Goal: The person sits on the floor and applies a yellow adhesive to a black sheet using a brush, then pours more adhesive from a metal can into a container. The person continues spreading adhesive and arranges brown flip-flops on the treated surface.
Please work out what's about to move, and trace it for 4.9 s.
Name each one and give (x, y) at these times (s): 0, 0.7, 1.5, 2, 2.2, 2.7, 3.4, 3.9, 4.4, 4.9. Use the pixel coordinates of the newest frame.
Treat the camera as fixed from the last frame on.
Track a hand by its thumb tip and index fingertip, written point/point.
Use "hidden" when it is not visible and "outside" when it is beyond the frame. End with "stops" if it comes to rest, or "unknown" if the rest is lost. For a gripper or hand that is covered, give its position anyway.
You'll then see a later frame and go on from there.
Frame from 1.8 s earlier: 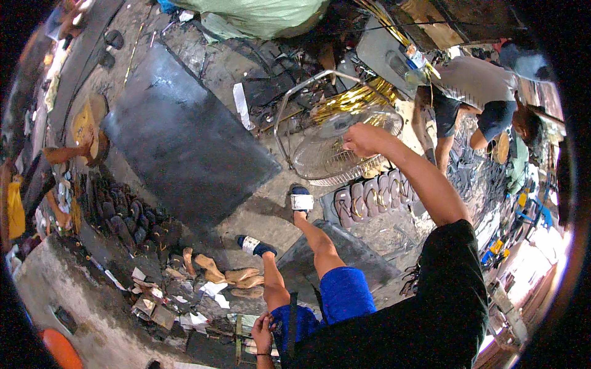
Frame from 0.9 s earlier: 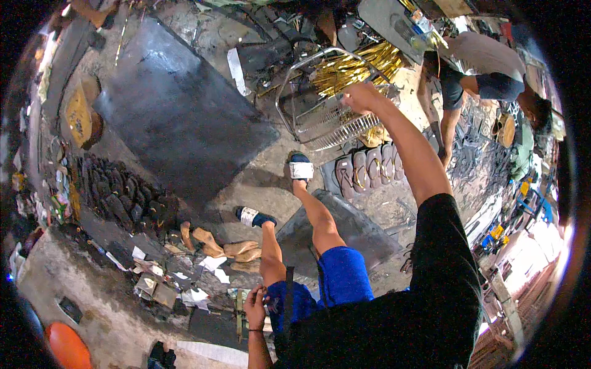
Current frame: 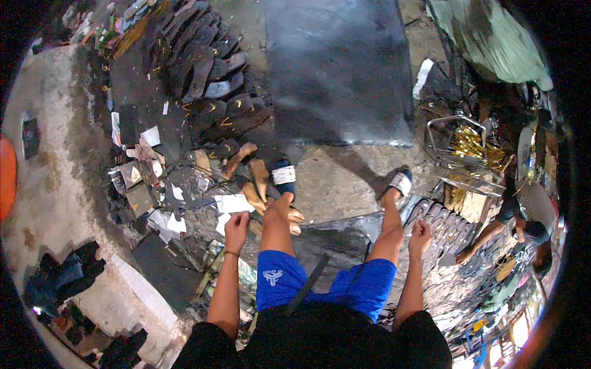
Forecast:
brown flip-flop with dark straps: hidden (199, 72) (199, 72) (197, 70) (204, 98) (309, 135) stops
brown flip-flop with dark straps: hidden hidden (182, 84) (182, 84) hidden hidden hidden (189, 57) (219, 74) (372, 109)
left hand: (246, 214)/(247, 214) (279, 131)/(268, 123) (234, 119)/(227, 111) (202, 88)/(192, 78) (205, 96)/(201, 90) (288, 135)/(287, 132) (294, 138)/(287, 136) (192, 75)/(173, 70) (238, 97)/(226, 83) (236, 89)/(227, 78)
right hand: (418, 223)/(418, 220) (357, 146)/(364, 147) (342, 148)/(349, 136) (339, 142)/(344, 133) (327, 134)/(332, 123) (329, 131)/(334, 123) (330, 130)/(341, 125) (349, 139)/(357, 136) (306, 127)/(311, 112) (378, 126)/(386, 119)

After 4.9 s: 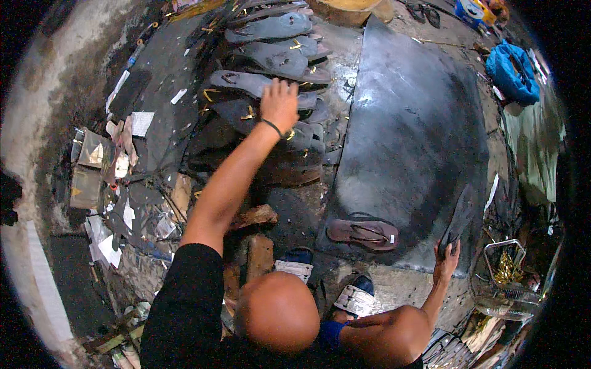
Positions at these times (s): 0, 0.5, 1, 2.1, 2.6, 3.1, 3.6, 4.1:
brown flip-flop with dark straps: (459, 220) (458, 233) stops
brown flip-flop with dark straps: (254, 87) (239, 66) (376, 189) (371, 208) stops
brown flip-flop with gold straps: (235, 113) (235, 113) (235, 113) (235, 113) (242, 108) (393, 142) (381, 180) (379, 180)
left hand: (301, 111)/(300, 87) (257, 65)/(255, 43) (347, 179)/(342, 171) (339, 186)/(334, 181) (246, 129)/(260, 98) (369, 129)/(376, 102) (351, 172)/(341, 164) (351, 173)/(340, 162)
right hand: (450, 244)/(456, 237) (449, 256)/(453, 253) (429, 219)/(427, 210) (397, 213)/(406, 207) (407, 218)/(418, 209) (420, 151)/(424, 137) (407, 191)/(414, 189) (407, 191)/(424, 190)

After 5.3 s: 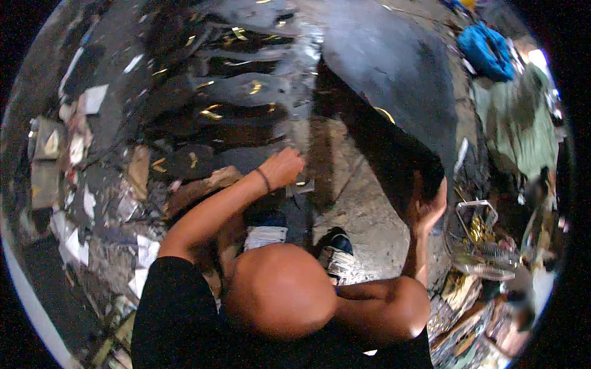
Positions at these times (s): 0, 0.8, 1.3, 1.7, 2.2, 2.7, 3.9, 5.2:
brown flip-flop with shiny bronze straps: hidden hidden (153, 67) (371, 58) (355, 115) (355, 109) stops
brown flip-flop with gold straps: hidden hidden hidden hidden hidden (278, 84) (355, 152) (357, 91)
left hand: (292, 172)/(293, 170) (159, 114)/(152, 86) (178, 116)/(176, 92) (324, 42)/(327, 36) (324, 110)/(310, 101) (280, 104)/(288, 74) (342, 187)/(336, 178) (341, 88)/(333, 72)
right hand: (421, 182)/(432, 169) (357, 203)/(357, 192) (322, 160)/(325, 142) (409, 87)/(403, 76) (377, 124)/(384, 123) (395, 141)/(404, 140) (380, 126)/(373, 125) (385, 105)/(402, 106)

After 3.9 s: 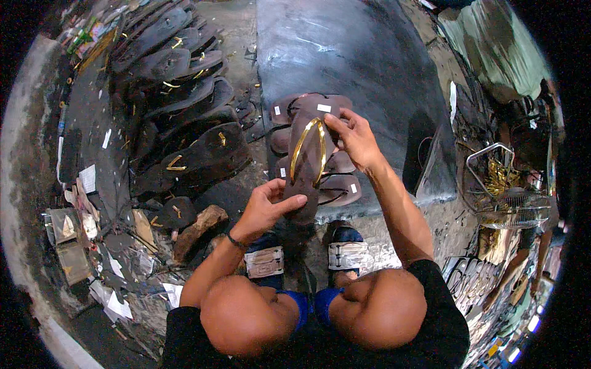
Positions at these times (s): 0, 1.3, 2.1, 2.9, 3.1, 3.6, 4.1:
brown flip-flop with gold straps: (308, 157) (307, 83) stops
brown flip-flop with gold straps: (173, 214) (173, 214) (165, 220) (294, 166) (302, 179) (306, 183) (306, 183)
brown flip-flop with shiny bronze straps: hidden hidden (146, 186) (148, 191) (148, 201) (266, 111) (300, 60)
left hand: (304, 199)/(300, 190) (289, 89)/(274, 77) (189, 207)/(164, 196) (158, 197)/(155, 179) (143, 221)/(139, 202) (234, 114)/(233, 96) (274, 64)/(261, 61)
right hand: (328, 117)/(326, 116) (344, 84)/(364, 77) (257, 164)/(248, 143) (342, 188)/(317, 165) (342, 185)/(321, 167) (319, 131)/(314, 116) (334, 55)/(340, 55)

